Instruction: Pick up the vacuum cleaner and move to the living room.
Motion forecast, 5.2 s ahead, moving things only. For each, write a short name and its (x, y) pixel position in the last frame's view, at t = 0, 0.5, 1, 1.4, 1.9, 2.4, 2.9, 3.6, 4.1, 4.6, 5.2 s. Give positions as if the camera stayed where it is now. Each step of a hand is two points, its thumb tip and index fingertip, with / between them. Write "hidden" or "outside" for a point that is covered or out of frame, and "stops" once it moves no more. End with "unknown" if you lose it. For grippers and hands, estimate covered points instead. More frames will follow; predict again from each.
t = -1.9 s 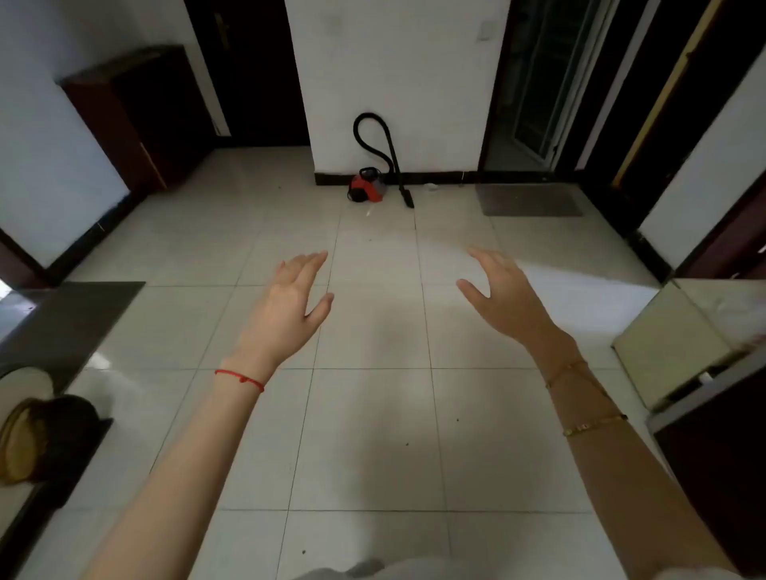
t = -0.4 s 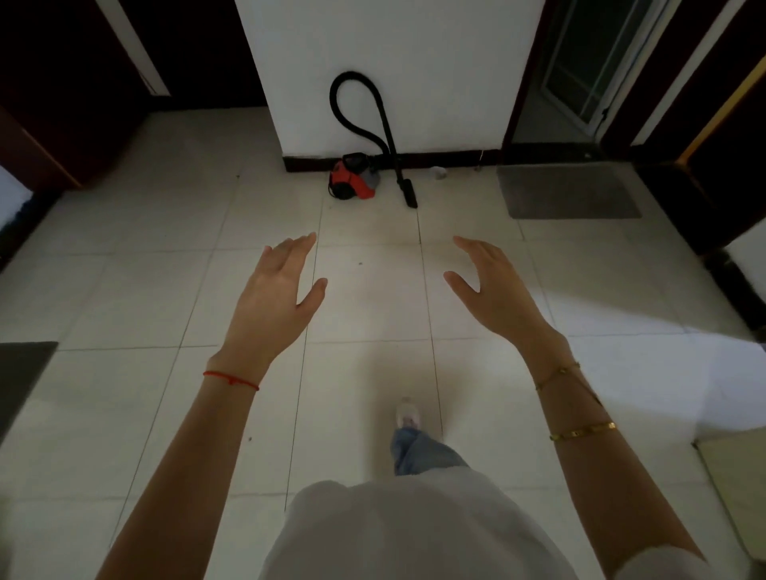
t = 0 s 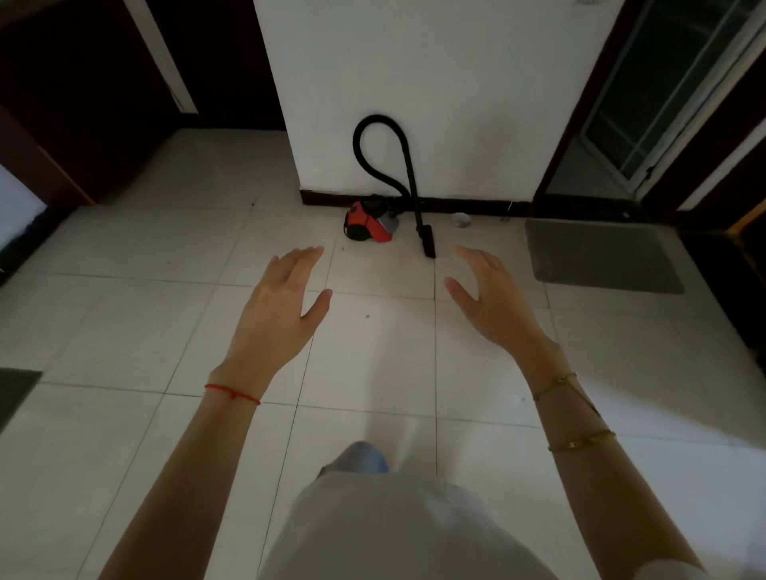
red and black vacuum cleaner: (371, 220) (371, 220) (371, 220) (371, 220) (371, 220) (371, 220) (372, 219) (373, 223) (372, 224) (374, 218) (376, 156)
black vacuum hose with wand and floor nozzle: (407, 161) (407, 161) (407, 161) (407, 161) (407, 161) (407, 161) (407, 161) (400, 168) (397, 171) (403, 147) (422, 61)
black power plug with cord: hidden hidden hidden hidden hidden hidden (388, 199) (388, 199) (389, 200) (392, 183) (400, 103)
left hand: (326, 291)/(318, 247) (333, 158)/(327, 135) (345, 87)/(342, 71) (356, 81)/(352, 67) (361, 127)/(358, 118) (366, 186)/(368, 178) (376, 198)/(376, 189) (377, 199)/(376, 195) (377, 201)/(376, 199) (378, 186)/(377, 185) (382, 106)/(380, 106)
right hand: (448, 278)/(458, 244) (408, 157)/(416, 142) (400, 97)/(406, 86) (404, 91)/(410, 82) (401, 124)/(410, 115) (391, 179)/(406, 163) (390, 188)/(408, 172) (400, 182)/(404, 178) (398, 184)/(402, 181) (402, 161)/(405, 156) (417, 74)/(421, 65)

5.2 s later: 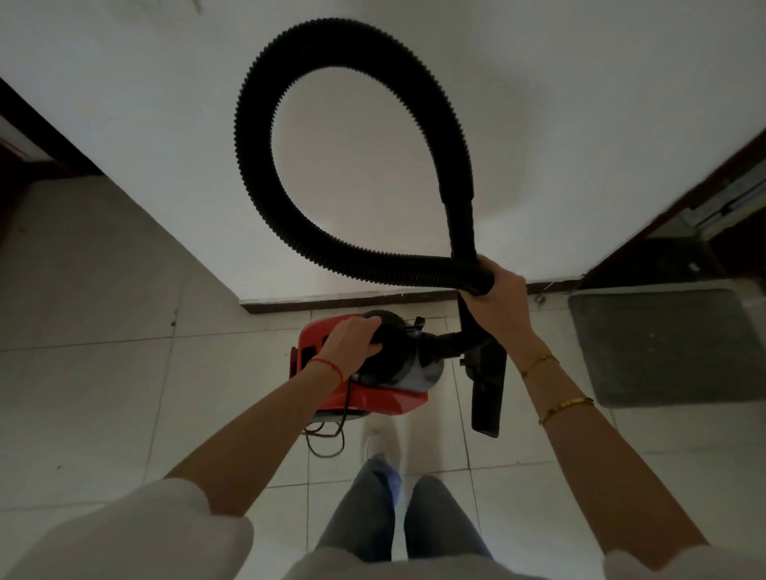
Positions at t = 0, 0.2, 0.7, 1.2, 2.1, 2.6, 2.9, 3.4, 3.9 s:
red and black vacuum cleaner: (371, 365) (372, 367) (407, 379) (461, 410) outside outside outside hidden hidden
black vacuum hose with wand and floor nozzle: (458, 218) (488, 210) (572, 238) (742, 383) hidden hidden hidden hidden hidden
black power plug with cord: (419, 323) (428, 324) (478, 347) (551, 424) outside outside hidden hidden hidden
left hand: (382, 339)/(376, 332) (385, 341)/(382, 332) (428, 353)/(429, 338) (493, 404)/(499, 388) outside outside unknown
right hand: (461, 285)/(465, 256) (479, 285)/(489, 253) (547, 318)/(561, 286) (651, 452)/(680, 424) outside unknown

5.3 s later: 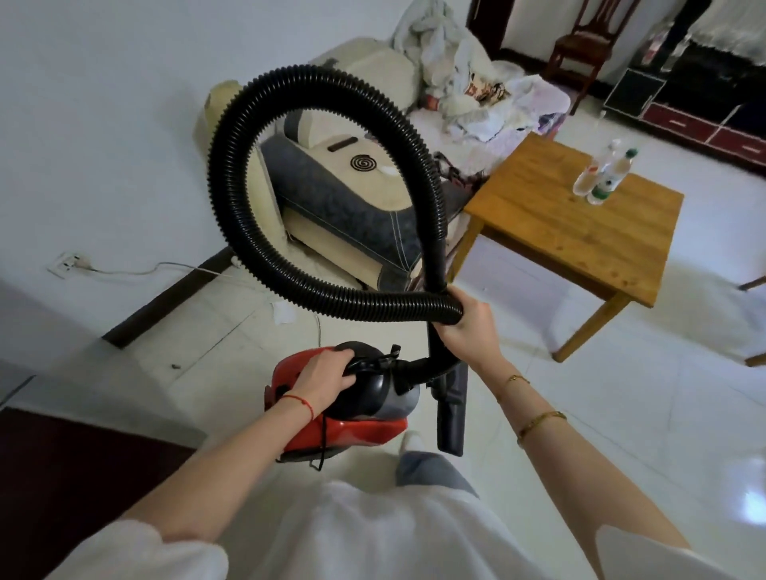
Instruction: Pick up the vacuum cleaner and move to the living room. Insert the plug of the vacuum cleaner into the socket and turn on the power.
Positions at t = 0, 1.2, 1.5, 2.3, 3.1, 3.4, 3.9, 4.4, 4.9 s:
red and black vacuum cleaner: (345, 397) (375, 340) stops
black vacuum hose with wand and floor nozzle: (433, 254) (409, 271) (407, 273) (413, 267) (421, 267) stops
black power plug with cord: (395, 350) (400, 312) (399, 316) (399, 315) (405, 317) (399, 316) (343, 327) (322, 354) (310, 374)
left hand: (353, 374)/(351, 370) (383, 324)/(380, 320) (381, 326)/(379, 323) (389, 321)/(382, 317) (380, 322)/(382, 319) (367, 330)/(373, 327) (339, 333)/(335, 341) (326, 371)/(324, 376) (309, 403)/(299, 399)
right hand: (434, 316)/(429, 295) (414, 295)/(413, 280) (411, 299)/(412, 285) (415, 295)/(420, 280) (406, 301)/(427, 274) (393, 306)/(401, 282) (351, 318)/(355, 320) (320, 348)/(320, 351) (309, 374)/(314, 370)

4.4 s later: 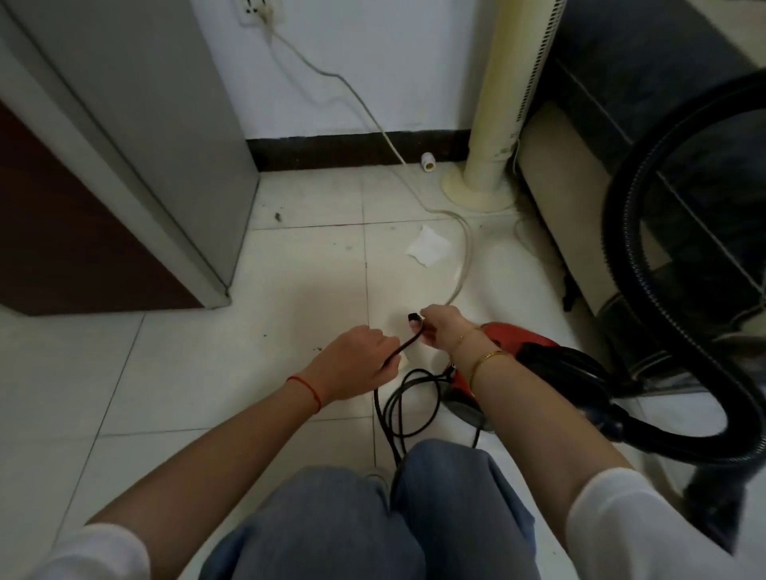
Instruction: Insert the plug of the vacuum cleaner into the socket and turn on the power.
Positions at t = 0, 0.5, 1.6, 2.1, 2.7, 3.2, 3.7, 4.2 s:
black power plug with cord: (415, 319) (379, 344) (343, 369) (344, 370) (344, 374) (353, 377) (364, 380) (364, 380)
left hand: (395, 354)/(383, 359) (341, 384)/(337, 365) (353, 394)/(339, 365) (353, 394)/(338, 366) (351, 395)/(340, 367) (381, 343)/(388, 318) (498, 360)/(508, 333) (492, 363)/(502, 341)
right hand: (425, 316)/(420, 319) (378, 342)/(391, 345) (349, 363)/(347, 359) (350, 361)/(349, 358) (348, 369)/(344, 364) (419, 309)/(422, 297) (552, 346)/(560, 325) (564, 373)/(563, 354)

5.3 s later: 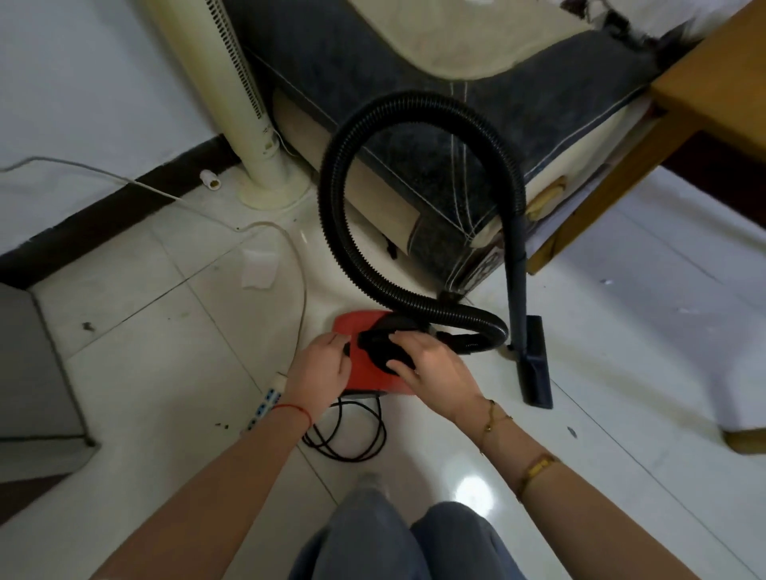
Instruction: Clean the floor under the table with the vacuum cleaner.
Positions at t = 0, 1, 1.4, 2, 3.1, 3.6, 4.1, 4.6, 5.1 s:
black vacuum hose with wand and floor nozzle: (515, 233) (513, 215) (515, 247) (559, 319) (562, 320) (576, 295) (578, 292) (634, 284) (704, 300)
left hand: (343, 353)/(348, 334) (514, 143)/(532, 121) (529, 190)/(530, 171) (595, 275)/(585, 263) (598, 328)/(580, 309) (590, 312)/(581, 301) (594, 311)/(586, 299) (643, 297)/(637, 283) (701, 307)/(698, 294)
right hand: (390, 361)/(390, 334) (558, 204)/(562, 200) (535, 242)/(531, 227) (581, 321)/(578, 309) (574, 326)/(576, 314) (588, 299)/(592, 293) (591, 302)/(597, 295) (649, 294)/(653, 285) (710, 307)/(717, 299)

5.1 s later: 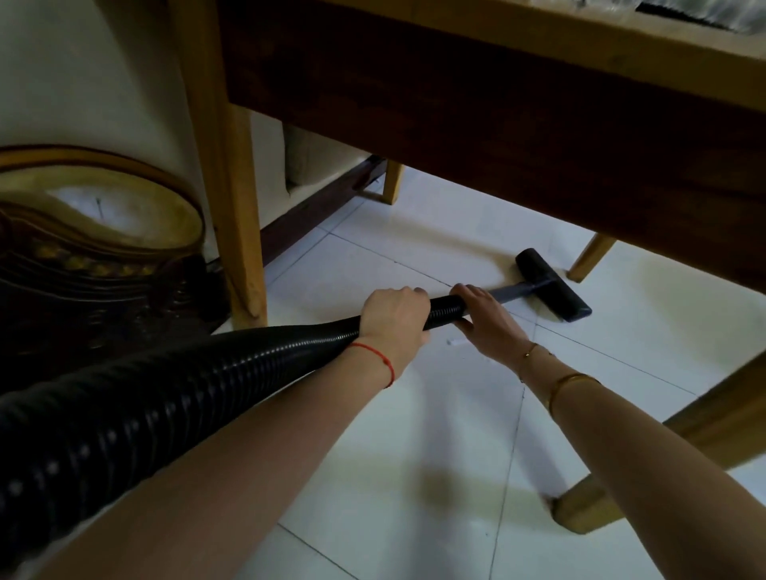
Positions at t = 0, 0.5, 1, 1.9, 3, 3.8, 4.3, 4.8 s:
black vacuum hose with wand and floor nozzle: (444, 310) (336, 317) (210, 344) (364, 269) (287, 318) (456, 308) (345, 322) (332, 333)
left hand: (419, 315)/(411, 297) (311, 328)/(296, 307) (177, 367)/(152, 342) (349, 280)/(334, 270) (264, 331)/(247, 305) (437, 313)/(424, 295) (331, 334)/(311, 314) (319, 348)/(295, 334)
right hand: (449, 316)/(451, 303) (355, 323)/(353, 311) (230, 351)/(230, 332) (372, 278)/(366, 266) (311, 324)/(312, 310) (458, 316)/(467, 301) (356, 329)/(362, 312) (348, 338)/(348, 324)

